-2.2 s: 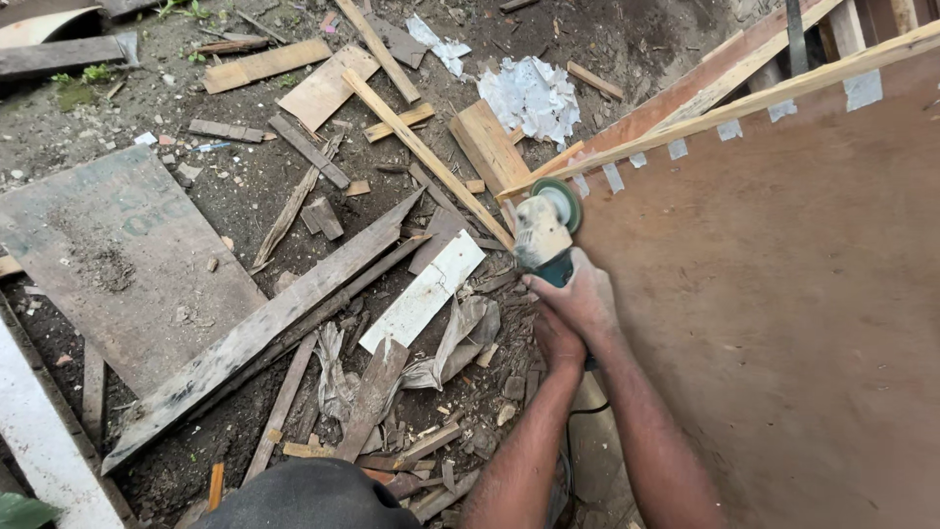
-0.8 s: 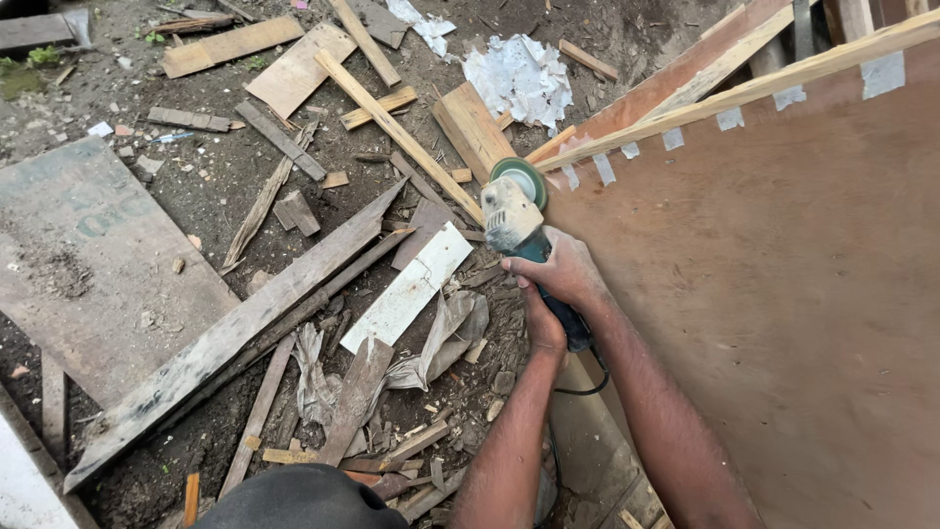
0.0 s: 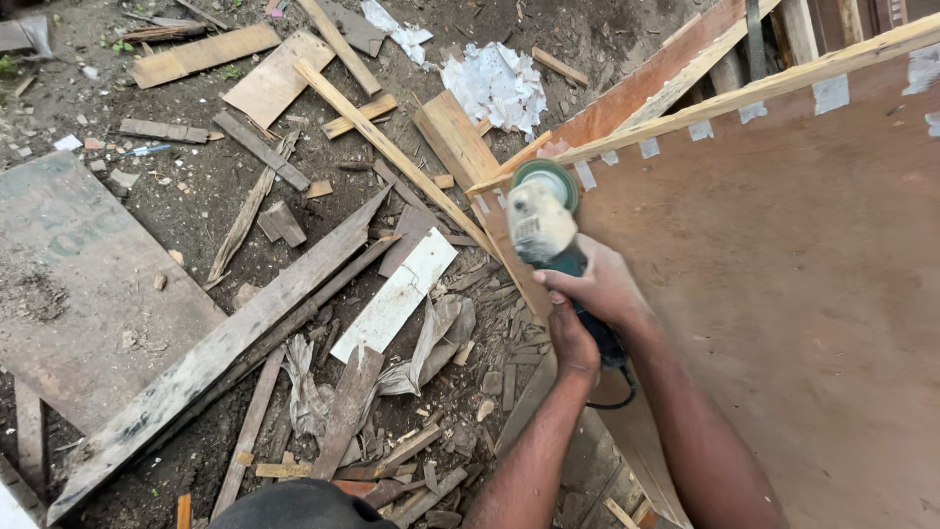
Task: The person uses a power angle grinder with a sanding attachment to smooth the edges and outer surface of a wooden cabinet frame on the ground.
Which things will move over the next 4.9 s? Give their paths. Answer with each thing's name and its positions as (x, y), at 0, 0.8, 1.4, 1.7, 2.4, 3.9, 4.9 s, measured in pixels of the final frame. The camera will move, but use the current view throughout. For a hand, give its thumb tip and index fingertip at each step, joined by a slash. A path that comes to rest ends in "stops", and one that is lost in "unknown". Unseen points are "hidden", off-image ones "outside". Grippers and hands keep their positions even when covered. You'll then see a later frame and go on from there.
teal angle grinder with sanding disc: (548, 235) (538, 234) (645, 219) (581, 228) (509, 230) (482, 248) (497, 257)
black power cord: (614, 404) (597, 401) (653, 411) (625, 410) (555, 387) (545, 400) (561, 410)
left hand: (554, 290)/(584, 278) (541, 290)/(573, 279) (635, 296)/(664, 287) (591, 295)/(627, 291) (499, 284)/(522, 262) (476, 295)/(498, 283) (498, 303)/(520, 293)
right hand: (537, 276)/(548, 242) (527, 273)/(543, 244) (620, 269)/(633, 235) (571, 275)/(589, 237) (493, 267)/(521, 243) (467, 278)/(491, 261) (483, 283)/(504, 262)

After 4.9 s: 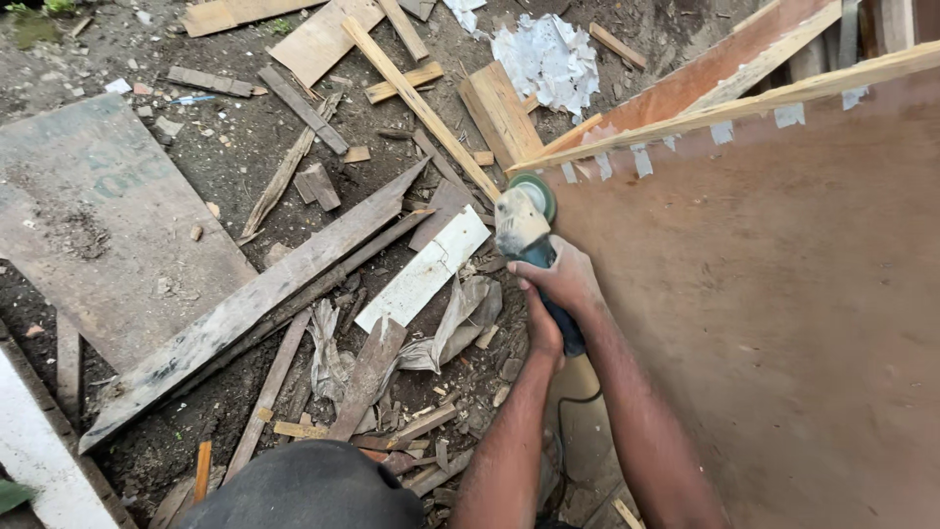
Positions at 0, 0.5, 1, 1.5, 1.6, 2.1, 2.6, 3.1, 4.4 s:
teal angle grinder with sanding disc: (527, 237) (540, 221) (541, 216) (547, 225) (561, 219) (552, 228) (575, 217) (573, 220) (731, 204)
black power cord: (579, 400) (575, 394) (574, 393) (589, 408) (585, 400) (583, 412) (588, 401) (601, 410) (675, 434)
left hand: (523, 285)/(547, 276) (527, 276)/(548, 260) (524, 270)/(550, 251) (537, 276)/(563, 261) (548, 275)/(578, 264) (540, 283)/(564, 275) (557, 277)/(577, 256) (556, 282)/(590, 267) (690, 296)/(721, 299)
right hand: (511, 262)/(535, 243) (520, 259)/(543, 241) (521, 254)/(548, 232) (529, 257)/(553, 237) (538, 260)/(562, 238) (533, 266)/(559, 244) (544, 259)/(566, 230) (558, 260)/(582, 233) (681, 262)/(700, 227)

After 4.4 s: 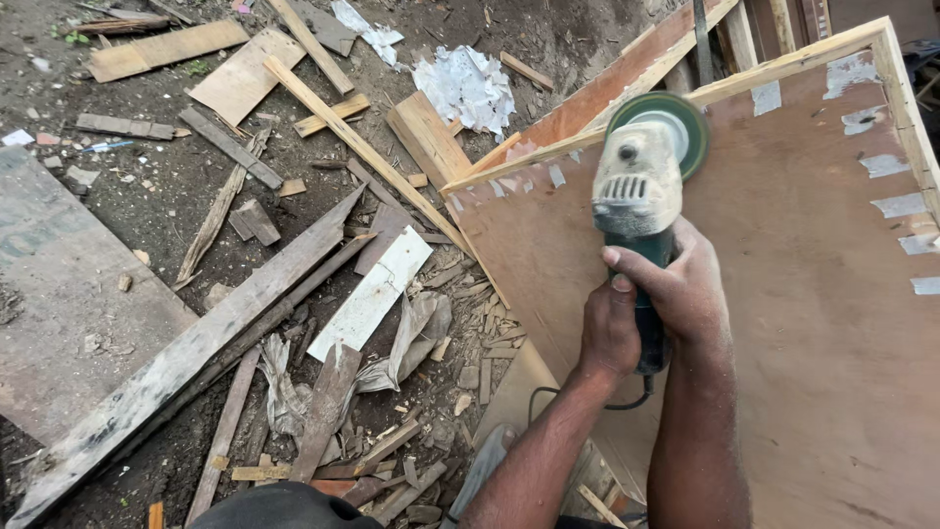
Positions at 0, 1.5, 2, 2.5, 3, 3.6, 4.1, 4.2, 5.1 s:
teal angle grinder with sanding disc: (640, 206) (458, 243) (474, 240) (489, 221) (894, 321) outside outside outside outside
black power cord: (623, 406) (521, 392) (529, 394) hidden hidden hidden hidden hidden outside
left hand: (619, 285)/(646, 287) (456, 289)/(479, 273) (468, 286)/(479, 269) (488, 298)/(491, 264) (856, 477)/(746, 419) outside outside outside outside
right hand: (608, 256)/(620, 227) (448, 274)/(470, 252) (464, 273)/(492, 246) (550, 296)/(543, 234) outside outside outside outside outside/(938, 99)

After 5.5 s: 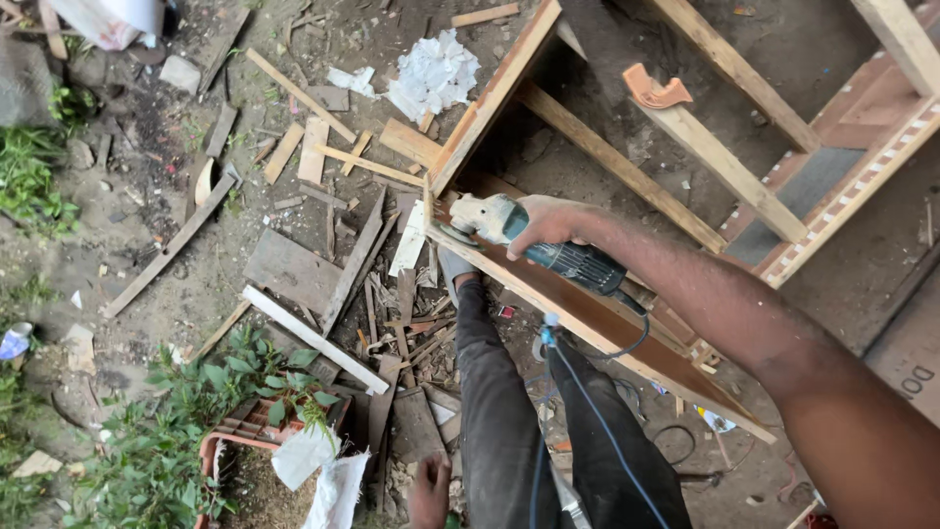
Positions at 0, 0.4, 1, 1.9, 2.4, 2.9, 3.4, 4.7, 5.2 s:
teal angle grinder with sanding disc: (517, 231) (584, 279) (682, 350) (777, 402) (745, 350) (724, 369) (755, 382) (845, 446) (862, 446)
black power cord: (623, 351) (700, 393) (788, 447) outside (798, 498) (788, 496) outside outside outside
left hand: (448, 454)/(437, 463) (467, 460)/(455, 463) (483, 461)/(465, 464) (685, 521)/(678, 452) outside outside outside outside outside
right hand: (512, 257)/(510, 241) (579, 304)/(578, 287) (686, 379)/(679, 347) (787, 396)/(756, 393) (734, 361)/(721, 351) (709, 383)/(705, 374) (746, 400)/(737, 388) (824, 456)/(822, 452) (845, 453)/(845, 452)

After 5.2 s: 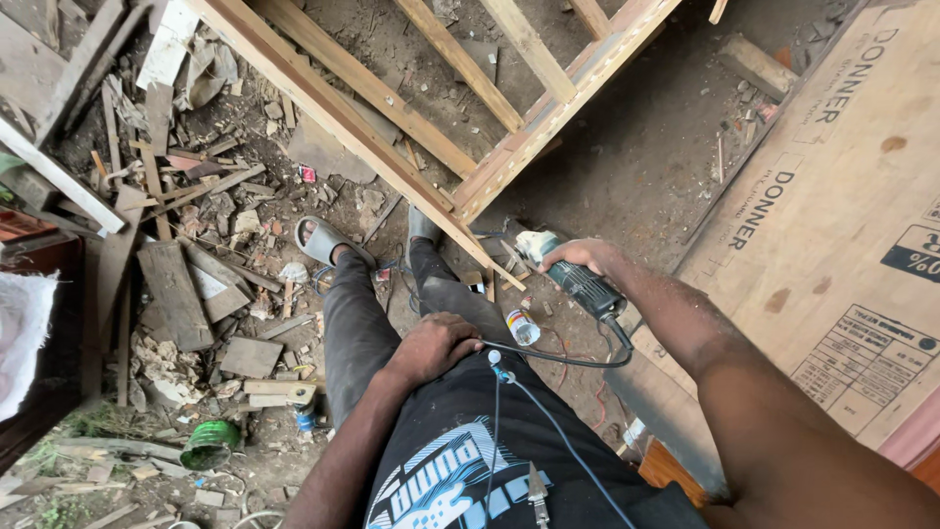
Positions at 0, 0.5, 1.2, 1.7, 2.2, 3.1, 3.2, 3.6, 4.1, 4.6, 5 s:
teal angle grinder with sanding disc: (561, 264) (509, 238) (600, 381) (570, 483) (607, 330) (507, 240) (505, 240) (504, 239) (500, 240) (533, 277) (536, 252)
black power cord: (566, 360) (526, 355) (399, 348) (376, 354) (498, 417) (499, 368) (498, 370) (492, 374) (491, 382) (516, 404) (508, 376)
left hand: (480, 345)/(475, 338) (454, 348)/(449, 342) (322, 292)/(313, 303) (280, 275)/(253, 292) (401, 368)/(388, 372) (434, 409)/(423, 401) (433, 411)/(419, 403) (431, 411)/(418, 403) (425, 414)/(415, 404) (419, 402)/(410, 393) (433, 398)/(424, 390)
right hand: (543, 269)/(549, 276) (488, 244)/(492, 245) (620, 395)/(602, 357) (587, 498)/(584, 462) (604, 324)/(592, 313) (506, 252)/(502, 240) (504, 253)/(503, 240) (503, 253)/(505, 237) (503, 255)/(499, 243) (539, 295)/(520, 269) (537, 269)/(528, 254)

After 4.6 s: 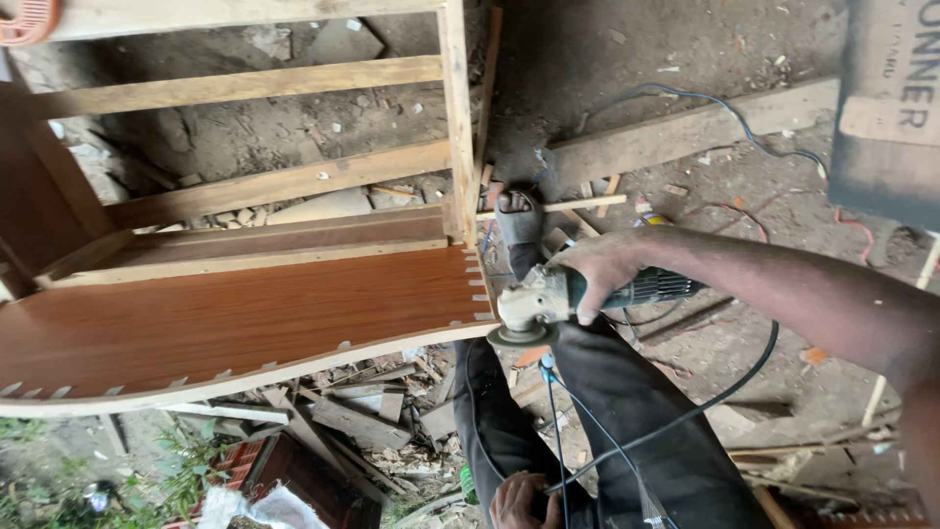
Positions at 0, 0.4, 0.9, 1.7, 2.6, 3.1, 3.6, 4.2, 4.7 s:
teal angle grinder with sanding disc: (573, 292) (566, 232) (527, 235) (613, 298) (510, 305) (247, 409) (328, 368) (517, 369) (578, 381)
black power cord: (683, 419) (647, 395) (634, 402) (667, 427) (530, 426) outside outside outside outside
left hand: (557, 491)/(542, 486) (566, 492)/(551, 485) (577, 494)/(561, 481) (533, 488)/(519, 478) (428, 490)/(418, 476) outside/(354, 527) (376, 517)/(384, 501) outside/(376, 528) outside/(446, 522)
right hand: (593, 321)/(553, 287) (579, 262)/(561, 234) (539, 258)/(536, 229) (630, 338)/(602, 272) (490, 333)/(496, 310) (225, 449)/(263, 415) (275, 403)/(310, 361) (482, 372)/(505, 354) (539, 387)/(565, 354)

